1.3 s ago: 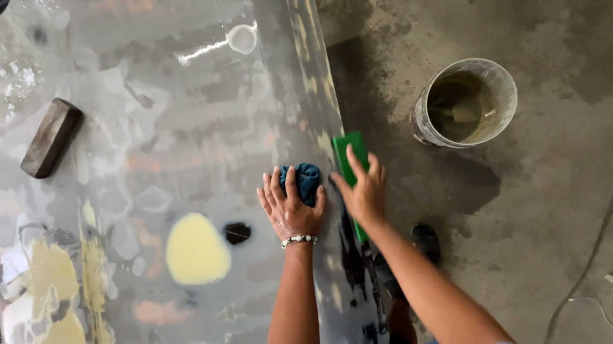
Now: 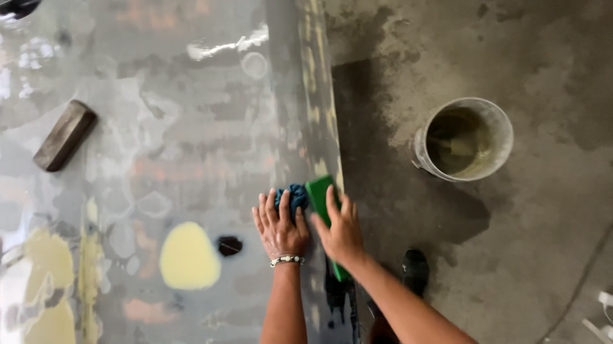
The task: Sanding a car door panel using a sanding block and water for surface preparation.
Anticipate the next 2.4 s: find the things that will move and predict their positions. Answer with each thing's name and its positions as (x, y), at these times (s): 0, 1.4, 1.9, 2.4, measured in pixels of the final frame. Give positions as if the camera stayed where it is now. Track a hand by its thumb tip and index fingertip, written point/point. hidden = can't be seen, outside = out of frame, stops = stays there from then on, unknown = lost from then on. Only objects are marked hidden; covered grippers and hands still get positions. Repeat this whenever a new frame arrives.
green sanding block: (330, 225) (350, 139) (338, 80) outside
blue rag: (291, 201) (312, 197) (316, 97) hidden
left hand: (298, 206)/(286, 188) (323, 200)/(298, 183) (325, 106)/(308, 79) outside
right hand: (314, 217)/(333, 187) (329, 131)/(347, 95) (316, 71)/(332, 38) outside

